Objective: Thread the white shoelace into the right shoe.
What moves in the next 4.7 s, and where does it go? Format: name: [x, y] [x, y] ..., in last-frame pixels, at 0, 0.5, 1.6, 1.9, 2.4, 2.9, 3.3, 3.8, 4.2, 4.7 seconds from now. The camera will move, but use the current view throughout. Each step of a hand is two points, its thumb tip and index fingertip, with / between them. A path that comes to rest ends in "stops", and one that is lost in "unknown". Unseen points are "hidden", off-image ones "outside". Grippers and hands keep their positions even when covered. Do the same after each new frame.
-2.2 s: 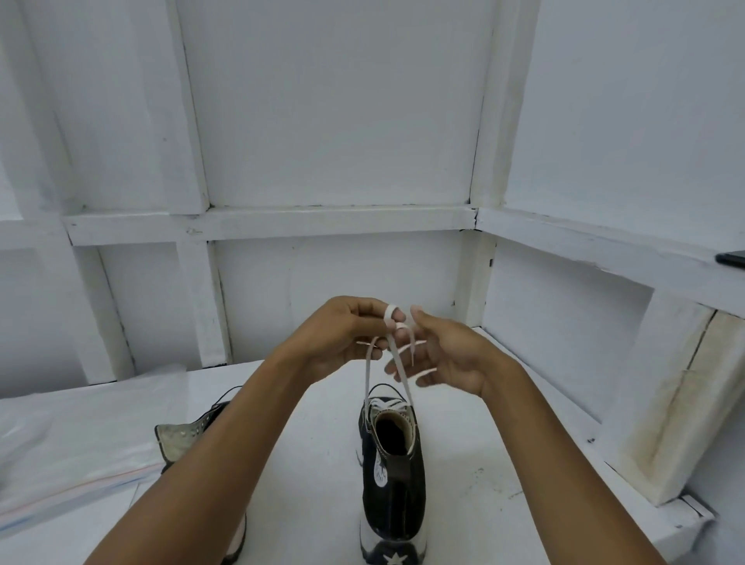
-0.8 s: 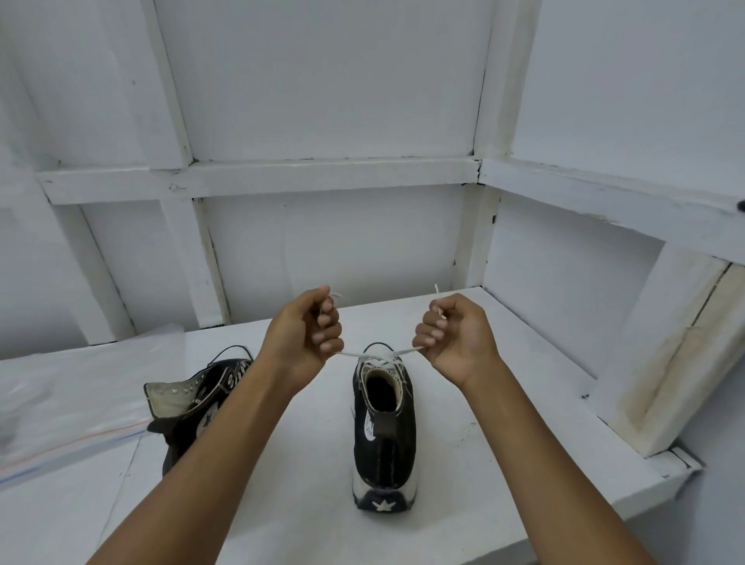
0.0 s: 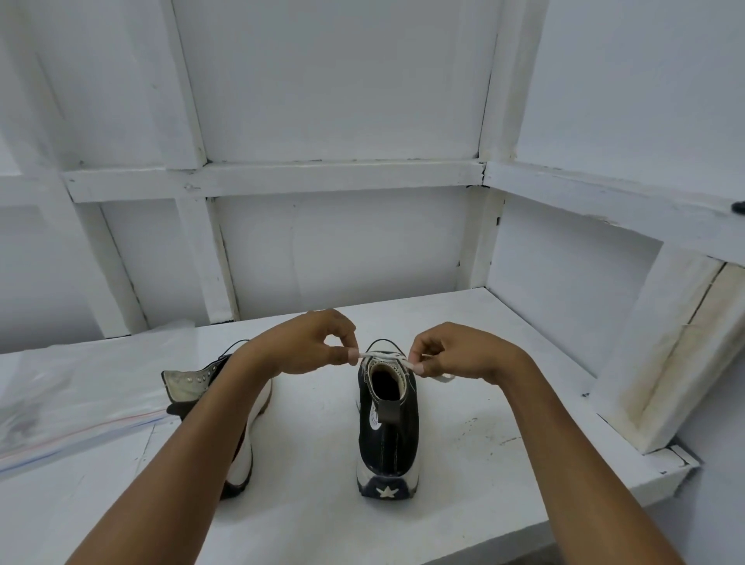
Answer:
white shoelace: [385, 358] [386, 345] [383, 340] [383, 340] [384, 345] [385, 347] [387, 352] [392, 355] [389, 350] [390, 344]
left hand: [359, 354]/[358, 360] [367, 313]/[370, 331] [373, 329]/[372, 322] [376, 327]/[381, 329] [377, 334]/[383, 332] [390, 328]/[390, 345] [391, 349]/[389, 345] [387, 345]/[393, 341] [384, 340]/[394, 337] [383, 336]/[385, 331]
right hand: [412, 368]/[412, 370] [396, 310]/[384, 336] [389, 331]/[387, 327] [378, 329]/[381, 329] [377, 333]/[391, 330] [382, 347]/[389, 339] [390, 351]/[392, 342] [385, 344]/[380, 340] [385, 360]/[381, 345] [378, 349]/[377, 340]

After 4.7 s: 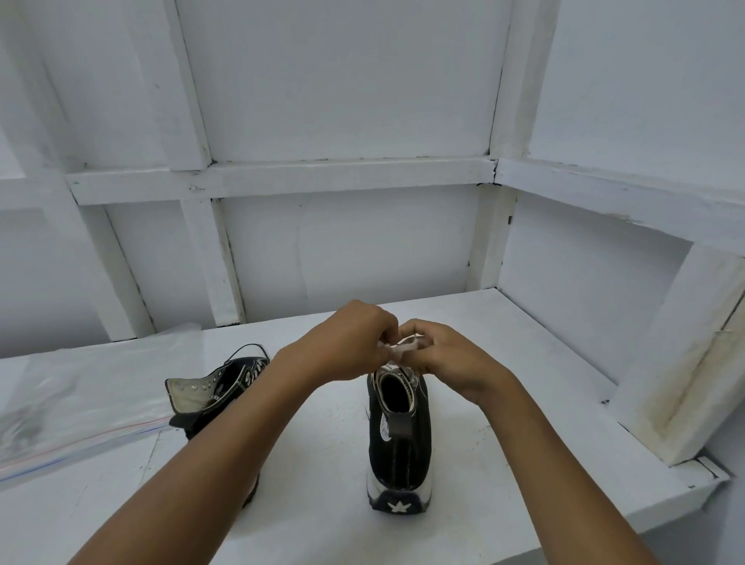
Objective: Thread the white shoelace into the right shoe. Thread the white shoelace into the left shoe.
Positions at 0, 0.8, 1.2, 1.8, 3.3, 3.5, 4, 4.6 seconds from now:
white shoelace: [400, 351] [402, 355] [402, 359] [391, 367] stops
white shoelace: [21, 429] [21, 429] [21, 429] [21, 429] hidden hidden outside outside
clear zip bag: [95, 396] [95, 396] [95, 396] [95, 396] [109, 386] [101, 377] [94, 385] [84, 384]
left hand: [393, 342]/[395, 337] [402, 343]/[396, 341] [391, 354]/[385, 354] [350, 335]/[346, 323] outside outside outside outside
right hand: [388, 356]/[387, 346] [399, 349]/[404, 354] [398, 338]/[409, 356] [410, 324]/[409, 339] [26, 407]/[6, 406] [13, 396]/[6, 391] outside/[12, 384] outside

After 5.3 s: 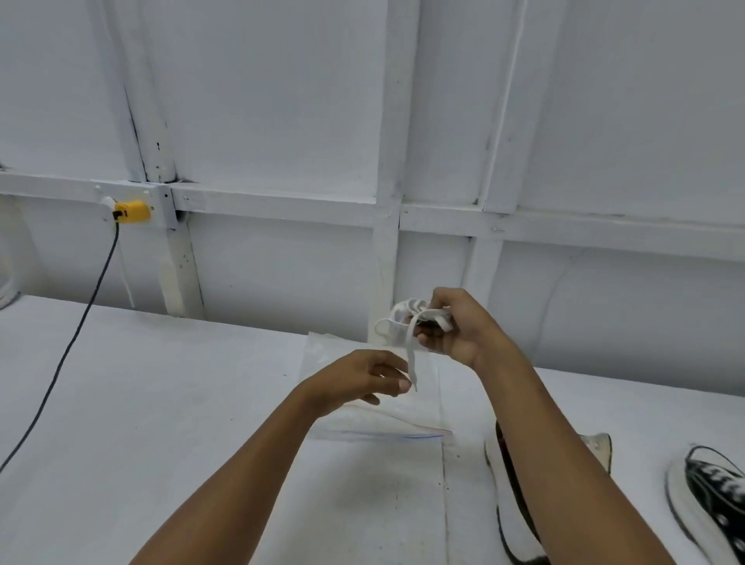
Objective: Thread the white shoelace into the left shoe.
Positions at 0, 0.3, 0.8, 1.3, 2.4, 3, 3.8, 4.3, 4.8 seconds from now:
white shoelace: [413, 318] [445, 307] [472, 396] [489, 402] [506, 406] [496, 416] [558, 410] [545, 413] [540, 397]
black high-top sneaker: [524, 489] [524, 489] [524, 489] [524, 489] [524, 489] [564, 481] [583, 481] [610, 482] [744, 487]
left hand: [408, 381]/[411, 370] [434, 364]/[429, 373] [449, 342]/[462, 334] [495, 388]/[493, 394] [532, 374]/[532, 380] [532, 407]/[530, 411] [543, 408]/[533, 407] [500, 412]/[493, 421] [526, 354]/[521, 363]
right hand: [429, 315]/[419, 319] [451, 305]/[442, 309] [505, 353]/[504, 361] [544, 406]/[536, 409] [550, 370]/[554, 378] [561, 423]/[566, 427] [561, 419]/[556, 418] [562, 425]/[574, 440] [572, 360]/[576, 364]

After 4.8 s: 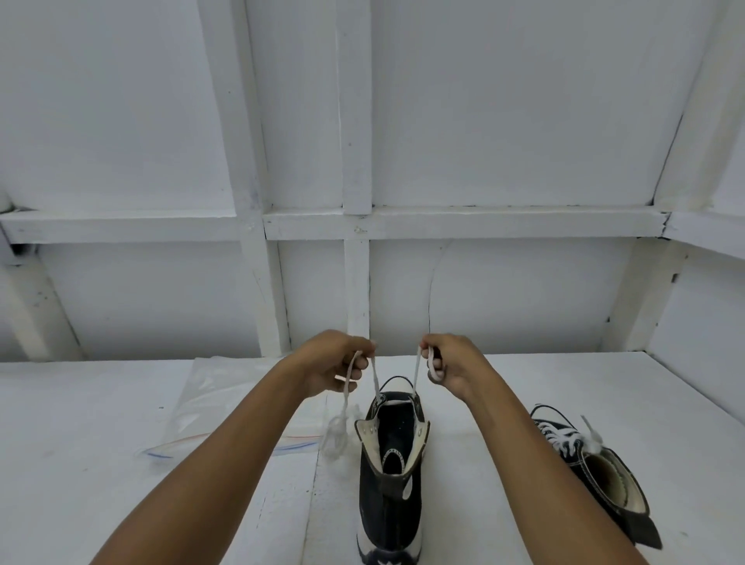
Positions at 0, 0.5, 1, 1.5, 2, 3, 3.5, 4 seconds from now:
white shoelace: [375, 390] [372, 340] [377, 303] [382, 251] [376, 211] [394, 117] [397, 94] [375, 78]
left hand: [375, 349]/[371, 359] [374, 283]/[375, 291] [377, 198]/[385, 207] [388, 118]/[393, 124] [384, 93]/[374, 100] outside outside outside
right hand: [424, 347]/[423, 350] [420, 282]/[416, 289] [434, 211]/[428, 220] [449, 116]/[443, 124] [448, 83]/[443, 87] outside outside outside

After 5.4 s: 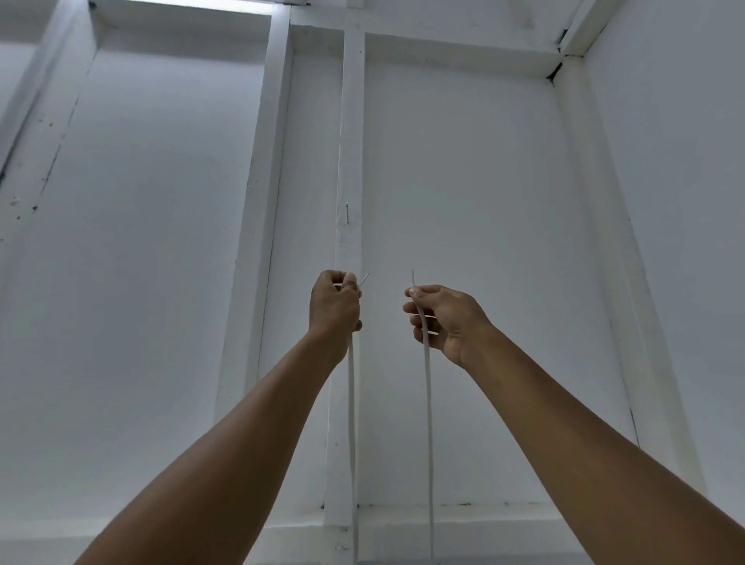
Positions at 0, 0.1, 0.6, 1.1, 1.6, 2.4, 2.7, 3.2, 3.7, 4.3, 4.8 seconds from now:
white shoelace: [353, 425] [350, 442] outside outside outside outside outside outside outside outside outside
left hand: [348, 272]/[352, 277] [349, 291]/[353, 297] [354, 438]/[350, 466] outside outside outside outside outside outside outside outside
right hand: [409, 295]/[404, 297] [410, 314]/[404, 317] [403, 489]/[399, 493] outside outside outside outside outside outside outside outside

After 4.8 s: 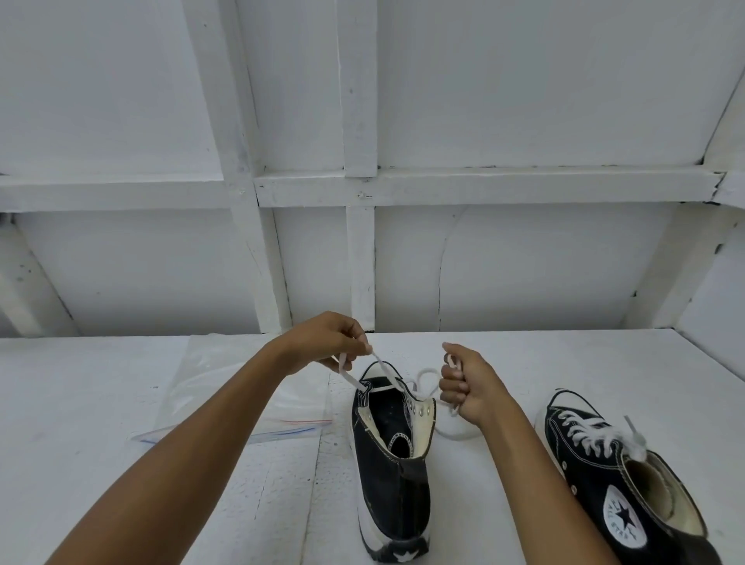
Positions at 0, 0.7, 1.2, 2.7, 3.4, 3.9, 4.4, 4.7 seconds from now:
white shoelace: [393, 381] [398, 388] [403, 386] [419, 396] [398, 389] [371, 387] [366, 389] [374, 388]
left hand: [367, 347]/[363, 352] [368, 366]/[372, 366] [392, 384]/[386, 389] [357, 365]/[363, 371] [370, 385]/[361, 400] [358, 389]/[360, 403] [356, 396]/[359, 397] [323, 337]/[326, 340]
right hand: [440, 347]/[451, 361] [439, 347]/[445, 361] [408, 391]/[425, 402] [435, 396]/[430, 394] [397, 374]/[400, 371] [379, 394]/[379, 384] [372, 397]/[371, 385] [394, 396]/[403, 380]

